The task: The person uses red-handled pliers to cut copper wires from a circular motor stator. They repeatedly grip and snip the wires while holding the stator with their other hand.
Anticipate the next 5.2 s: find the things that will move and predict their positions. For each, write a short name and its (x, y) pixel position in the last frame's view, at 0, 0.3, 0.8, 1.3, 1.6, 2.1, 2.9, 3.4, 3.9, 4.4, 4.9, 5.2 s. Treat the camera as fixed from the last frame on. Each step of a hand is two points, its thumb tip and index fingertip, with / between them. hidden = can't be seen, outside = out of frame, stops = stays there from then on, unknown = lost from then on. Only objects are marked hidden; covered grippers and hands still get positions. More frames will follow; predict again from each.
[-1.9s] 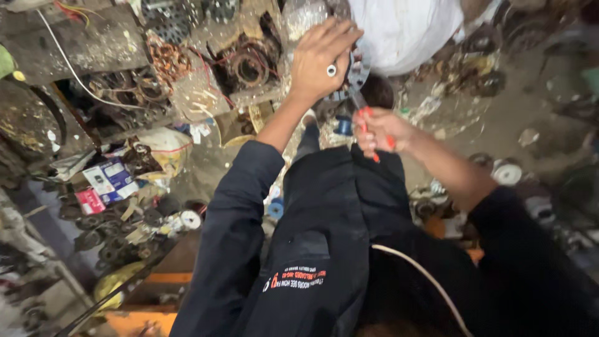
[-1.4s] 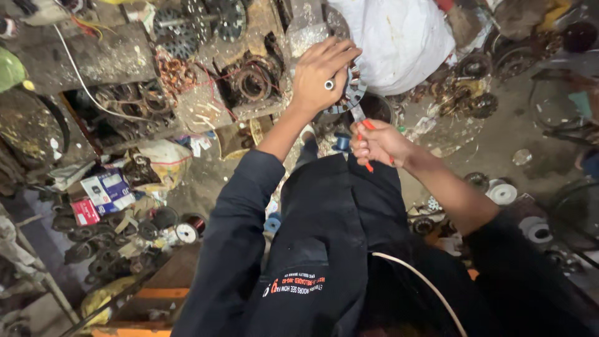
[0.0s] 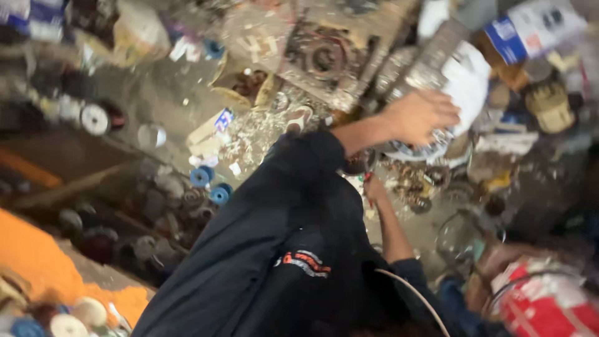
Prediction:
red-handled pliers: (368, 176) (349, 149) (314, 100) (394, 205) (410, 191) (414, 181) (403, 186) (404, 178) (403, 178) (436, 187) (450, 172) (450, 174)
circular motor stator with shaft: (423, 133) (431, 124) (430, 135) (441, 140) (439, 136) (443, 137) (441, 131) (439, 136) (441, 131) (457, 128) stops
left hand: (434, 132)/(457, 120) (433, 132)/(460, 119) (433, 142)/(455, 130) (459, 137)/(479, 132) (460, 131)/(475, 128) (461, 132)/(476, 127) (461, 127)/(475, 124) (459, 129)/(475, 126) (456, 128)/(474, 122) (477, 119)/(497, 112) (481, 114)/(494, 112) (479, 114)/(493, 111)
right hand: (361, 176)/(365, 171) (317, 137)/(318, 135) (309, 104)/(311, 103) (389, 202)/(388, 202) (407, 194)/(403, 186) (412, 180)/(402, 183) (402, 190)/(387, 176) (402, 172)/(394, 175) (401, 181)/(394, 172) (431, 190)/(441, 180) (444, 177)/(455, 165) (446, 176)/(455, 164)

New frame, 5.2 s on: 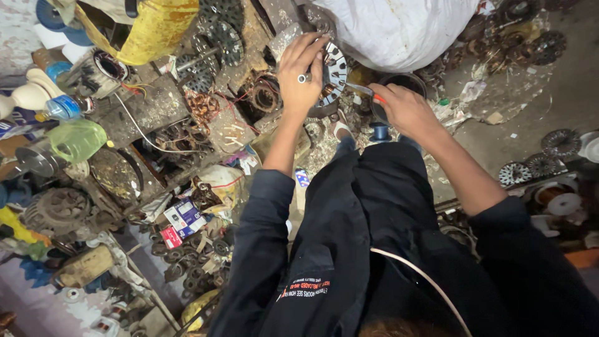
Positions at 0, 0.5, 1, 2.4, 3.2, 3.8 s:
red-handled pliers: (377, 95) (375, 102) (376, 97) (431, 111) (327, 175) (306, 188)
circular motor stator with shaft: (320, 75) (319, 79) (323, 75) (303, 83) (300, 142) (300, 154)
left hand: (317, 54)/(323, 39) (317, 58)/(324, 43) (320, 54)/(328, 39) (290, 58)/(293, 38) (283, 123)/(287, 99) (284, 133)/(290, 110)
right hand: (376, 101)/(371, 85) (384, 109)/(378, 99) (383, 104)/(376, 91) (417, 116)/(416, 105) (326, 181)/(325, 154) (315, 193)/(304, 167)

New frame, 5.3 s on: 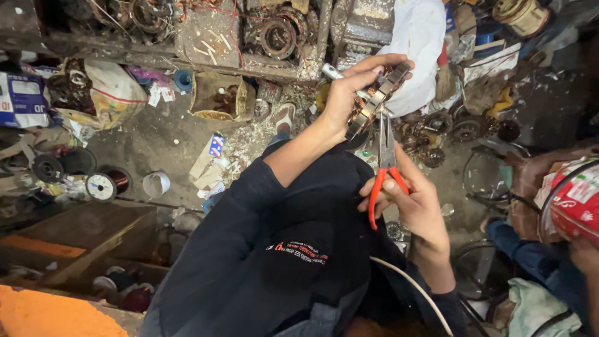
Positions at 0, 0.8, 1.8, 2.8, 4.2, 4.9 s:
red-handled pliers: (387, 171) (393, 177) (401, 153) (386, 156) (338, 113) (258, 37)
circular motor stator with shaft: (376, 101) (386, 96) (391, 66) (388, 81) (251, 52) (201, 110)
left hand: (379, 72)/(403, 58) (383, 88)/(410, 78) (374, 56)/(398, 33) (377, 72)/(410, 63) (241, 49)/(247, 29) (191, 96)/(193, 86)
right hand: (385, 180)/(391, 141) (398, 188)/(379, 163) (425, 146)/(398, 140) (383, 163)/(372, 154) (330, 117)/(329, 117) (254, 46)/(252, 38)

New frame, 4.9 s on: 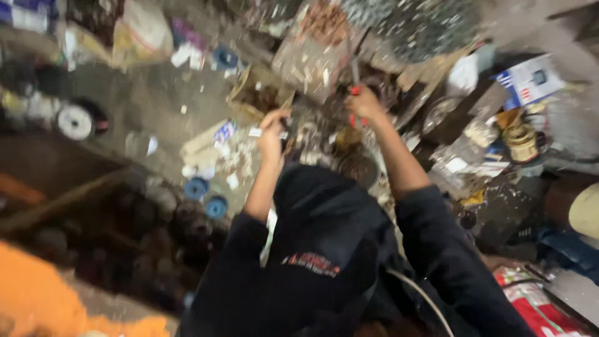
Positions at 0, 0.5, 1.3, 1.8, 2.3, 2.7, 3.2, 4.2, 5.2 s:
red-handled pliers: (356, 90) (415, 201) (495, 243) (500, 269) outside (459, 301) (460, 281) (449, 283) (426, 258)
circular motor stator with shaft: (284, 136) (360, 138) (444, 210) (464, 223) (458, 200) (454, 203) (458, 194) (449, 196) (467, 196)
left hand: (281, 119)/(288, 112) (360, 116)/(384, 111) (443, 196)/(477, 169) (461, 174)/(506, 206) (463, 175)/(490, 176) (464, 182)/(487, 176) (466, 184)/(489, 173) (457, 177)/(486, 178) (477, 169)/(493, 165)
right hand: (349, 96)/(350, 87) (410, 202)/(414, 190) (455, 225)/(488, 233) (487, 260)/(510, 260) (476, 303)/(488, 295) (464, 295)/(469, 282) (453, 274)/(469, 269) (449, 270)/(461, 259) (427, 271)/(415, 250)

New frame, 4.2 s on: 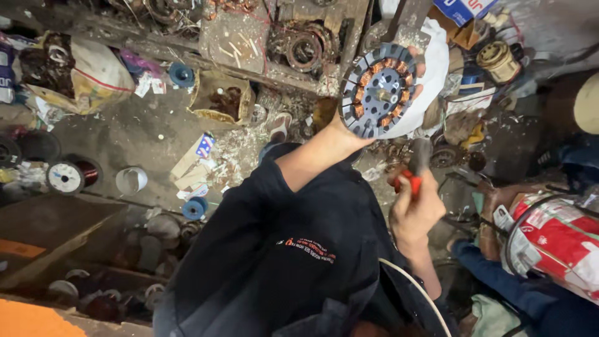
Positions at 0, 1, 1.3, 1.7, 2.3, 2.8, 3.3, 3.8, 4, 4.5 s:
red-handled pliers: (413, 180) (389, 171) (394, 168) (397, 171) (389, 159) (389, 145) (410, 129) (398, 132) (401, 134) (397, 142)
circular motor stator with shaft: (379, 91) (399, 86) (406, 89) (407, 89) (407, 83) (402, 83) (424, 66) (397, 78) (401, 81) (407, 92)
left hand: (378, 66)/(404, 55) (394, 50)/(411, 44) (404, 55)/(417, 48) (405, 57)/(419, 47) (400, 60)/(412, 36) (390, 72)/(403, 50) (399, 15)/(416, 26) (432, 48)/(421, 37) (433, 61)/(424, 47) (453, 81)/(427, 73)
right hand: (408, 167)/(415, 150) (394, 183)/(377, 169) (404, 171)/(380, 162) (410, 167)/(399, 164) (396, 161)/(383, 156) (392, 144)/(382, 144) (401, 130)/(400, 132) (395, 135)/(402, 128) (395, 136)/(402, 131) (393, 144)/(399, 134)

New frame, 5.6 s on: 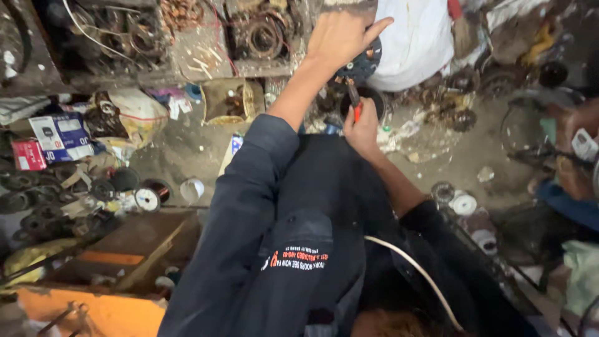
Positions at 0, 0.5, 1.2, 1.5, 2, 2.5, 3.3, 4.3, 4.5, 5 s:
red-handled pliers: (357, 107) (366, 121) (364, 116) (365, 119) (374, 116) (364, 133) (347, 124) (282, 97) (272, 93) (292, 113)
circular motor stator with shaft: (351, 55) (357, 67) (353, 65) (350, 66) (347, 66) (348, 66) (344, 64) (386, 74) (389, 72) (376, 90)
left hand: (390, 38)/(363, 43) (385, 33)/(366, 36) (384, 31)/(363, 39) (375, 34)/(366, 32) (376, 36)/(363, 36) (376, 32)/(360, 38) (377, 45)/(363, 34) (412, 61)/(393, 58) (416, 58)/(400, 56) (399, 75)/(389, 72)
right hand: (354, 113)/(361, 105) (360, 120)/(357, 126) (358, 118)/(356, 124) (359, 118)/(359, 123) (376, 121)/(378, 105) (363, 140)/(352, 139) (346, 127)/(344, 134) (320, 138)/(319, 125) (274, 101)/(274, 89) (293, 119)/(294, 117)

